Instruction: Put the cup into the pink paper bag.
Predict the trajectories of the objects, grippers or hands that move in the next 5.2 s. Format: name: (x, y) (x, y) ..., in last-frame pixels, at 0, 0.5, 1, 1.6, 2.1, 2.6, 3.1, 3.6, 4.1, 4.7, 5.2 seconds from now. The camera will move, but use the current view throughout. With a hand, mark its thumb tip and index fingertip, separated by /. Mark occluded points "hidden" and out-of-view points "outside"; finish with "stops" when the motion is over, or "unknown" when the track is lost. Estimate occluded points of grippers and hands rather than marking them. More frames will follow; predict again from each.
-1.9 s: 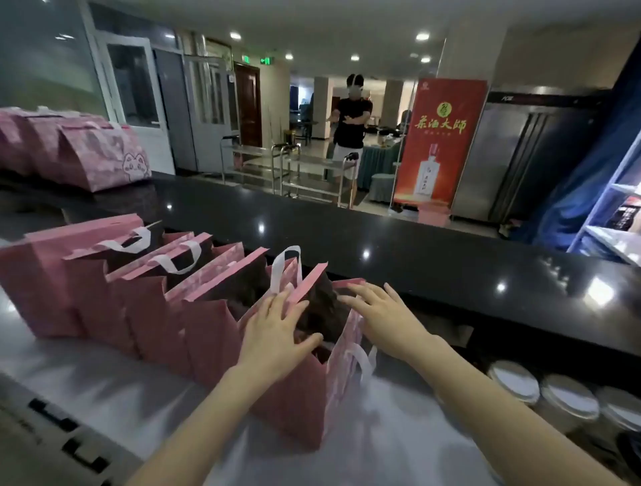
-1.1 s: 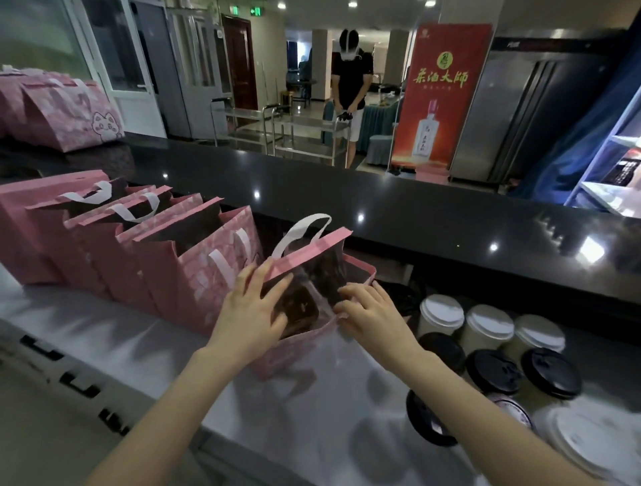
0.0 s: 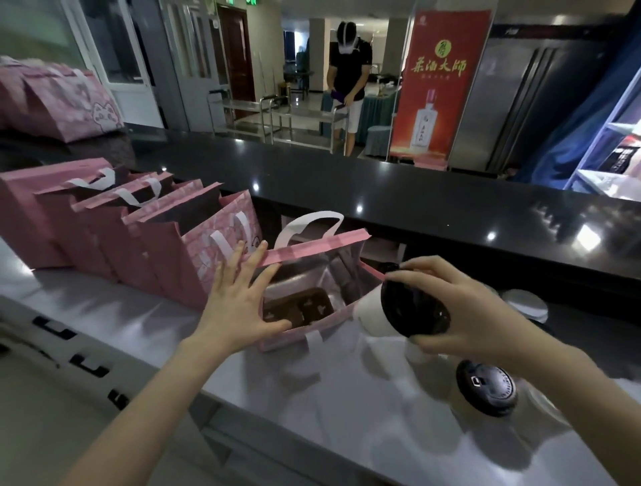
pink paper bag with white handles: (312, 293) (321, 288) (331, 294) (333, 303) (333, 301) (316, 297) (320, 300) (328, 292) (328, 297) (339, 302) (337, 304)
white paper cup with black lid: (399, 309) (307, 294) (277, 308) (278, 314) (279, 309) (298, 306) stops
white paper cup with black lid: (426, 325) (426, 325) (426, 325) (426, 325) (426, 325) (421, 328) (419, 333) (423, 258) (326, 282) (318, 295) (315, 287)
left hand: (292, 321)/(274, 259) (288, 325)/(274, 247) (286, 326)/(272, 243) (279, 330)/(268, 241) (285, 321)/(269, 235) (312, 323)/(290, 241) (313, 336)/(294, 254) (318, 325)/(296, 242) (310, 328)/(294, 245) (304, 325)/(290, 240) (303, 311)/(288, 231)
right hand: (413, 339)/(387, 277) (314, 317)/(299, 266) (277, 328)/(265, 291) (287, 330)/(268, 298) (278, 324)/(263, 292) (416, 318)/(412, 295) (418, 351)/(413, 310) (432, 295)/(433, 229) (336, 303)/(317, 259) (335, 309)/(317, 277) (332, 308)/(315, 277)

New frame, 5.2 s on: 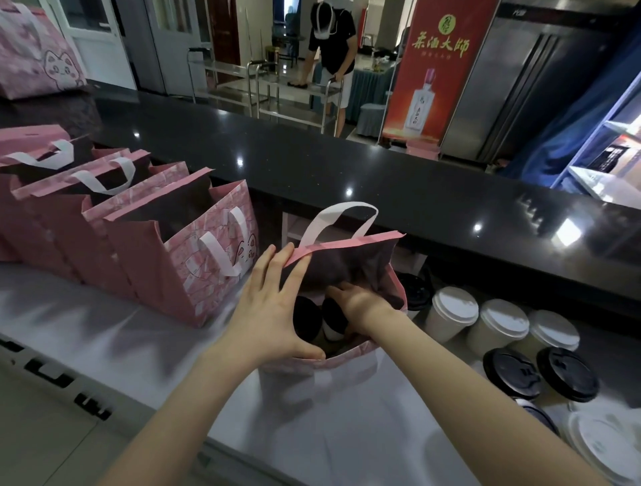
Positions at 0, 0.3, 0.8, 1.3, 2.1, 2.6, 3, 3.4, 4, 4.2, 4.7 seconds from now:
pink paper bag with white handles: (335, 306) (332, 301) (329, 322) (360, 349) (254, 306) (254, 306) (254, 306) (254, 306) (254, 306) (348, 343) (343, 341)
white paper cup with black lid: (335, 317) (350, 321) (350, 321) (350, 321) hidden hidden hidden hidden hidden hidden hidden
white tissue: hidden hidden hidden hidden (625, 446) (625, 446) outside outside (615, 348) (492, 293) (375, 321)
left hand: (323, 350)/(306, 248) (326, 332)/(299, 234) (326, 300)/(309, 250) (351, 310)/(340, 269) outside outside outside outside (564, 326)/(572, 309) (388, 303)/(394, 292) (361, 342)/(343, 272)
right hand: (345, 331)/(325, 291) (333, 313)/(332, 295) (389, 310)/(391, 311) (439, 327)/(435, 322) outside outside outside outside outside (520, 279)/(520, 271) (378, 295)/(372, 291)

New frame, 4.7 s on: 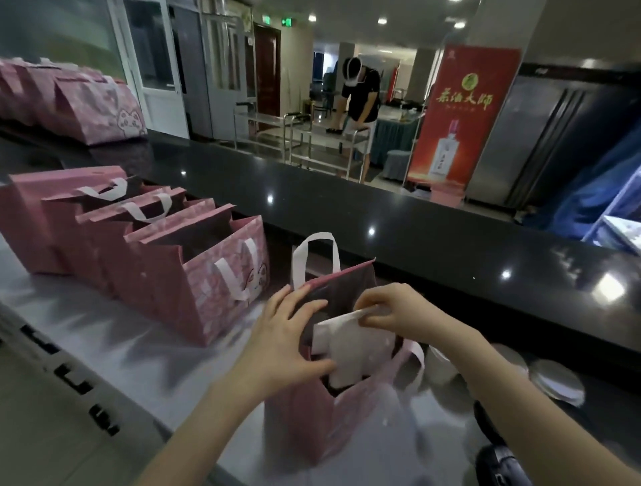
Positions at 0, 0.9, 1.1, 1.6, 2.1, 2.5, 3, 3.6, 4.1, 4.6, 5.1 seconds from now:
pink paper bag with white handles: (335, 371) (338, 366) (346, 371) (346, 371) (346, 371) (346, 371) (346, 371) (346, 371) (346, 371) (347, 375) (349, 370)
wrapped black straws: hidden hidden hidden hidden outside outside outside outside (411, 337) (374, 305) (375, 303)
left hand: (335, 363)/(328, 298) (421, 327)/(415, 297) (577, 387)/(575, 362) outside outside outside outside outside (394, 343)/(402, 329) (329, 349)/(316, 311) (315, 364)/(322, 311)
right hand: (359, 323)/(354, 318) (466, 341)/(456, 333) (609, 415)/(595, 406) outside outside outside outside outside (421, 344)/(406, 325) (353, 312)/(348, 312) (358, 307)/(351, 309)

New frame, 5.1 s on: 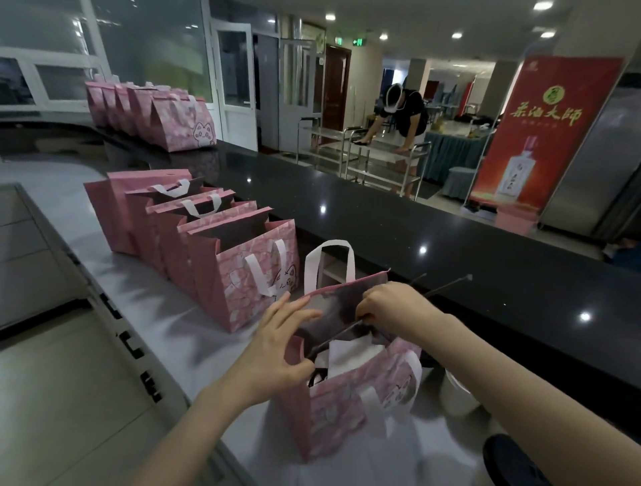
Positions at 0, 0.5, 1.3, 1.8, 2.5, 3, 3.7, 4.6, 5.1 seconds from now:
wrapped black straws: (381, 313) (317, 370) hidden hidden hidden hidden hidden hidden hidden
left hand: (307, 359)/(323, 312) (307, 367)/(320, 303) (312, 363)/(316, 298) (305, 344)/(314, 287) (294, 332)/(306, 323) (294, 338)/(298, 332) (334, 344)/(324, 327) (343, 327)/(347, 318) (300, 330)/(302, 325)
right hand: (364, 315)/(358, 317) (315, 363)/(300, 355) (413, 344)/(391, 313) (408, 358)/(399, 283) (397, 346)/(404, 333) (405, 351)/(404, 344) (380, 347)/(379, 328) (362, 338)/(363, 333) (412, 350)/(408, 339)

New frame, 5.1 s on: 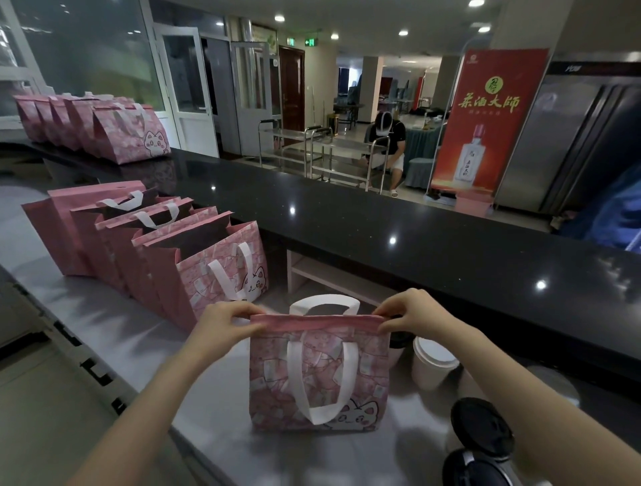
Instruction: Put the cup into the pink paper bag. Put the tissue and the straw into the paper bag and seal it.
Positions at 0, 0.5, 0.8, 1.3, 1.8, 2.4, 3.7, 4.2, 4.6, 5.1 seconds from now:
pink paper bag with white handles: (319, 373) (291, 366) (307, 374) (294, 369) (279, 356) (400, 221) (595, 250) stops
left hand: (267, 327)/(267, 322) (234, 347)/(230, 348) (275, 383)/(264, 370) (251, 443)/(236, 379) (231, 450)/(204, 381) (387, 291)/(359, 229) (565, 289)/(554, 244) (315, 274)/(318, 264) (175, 257)/(167, 240) (189, 268)/(180, 245)
right hand: (376, 331)/(372, 322) (341, 318)/(345, 289) (315, 384)/(322, 343) (270, 467)/(311, 386) (251, 457)/(277, 383) (422, 304)/(475, 237) (635, 295)/outside (330, 281)/(325, 269) (179, 270)/(194, 235) (207, 279)/(207, 276)

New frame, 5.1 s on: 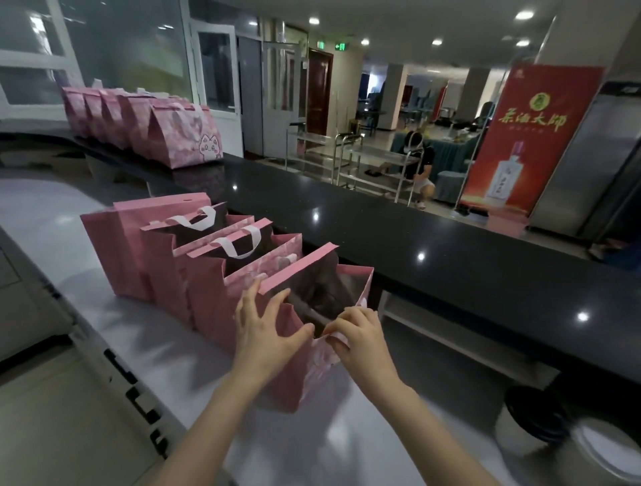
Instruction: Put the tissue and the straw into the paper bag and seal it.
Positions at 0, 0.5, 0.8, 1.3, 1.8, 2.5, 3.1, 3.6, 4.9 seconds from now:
pink paper bag with white handles: (312, 326) (417, 422) (493, 482) (478, 474) (467, 466) (447, 452) (457, 462) (435, 438) (424, 420)
brown paper cup with black lid: outside outside outside outside outside outside (413, 484) (370, 461) (434, 475)
left hand: (309, 327)/(287, 291) (448, 424)/(405, 367) outside/(496, 431) outside/(485, 450) (485, 475)/(443, 406) outside/(447, 391) outside/(419, 401) (370, 485)/(397, 372) (406, 456)/(399, 365)
right hand: (324, 339)/(324, 335) (481, 474)/(478, 464) outside outside outside outside/(583, 447) outside/(393, 431) (379, 480)/(358, 419) (541, 445)/(528, 392)

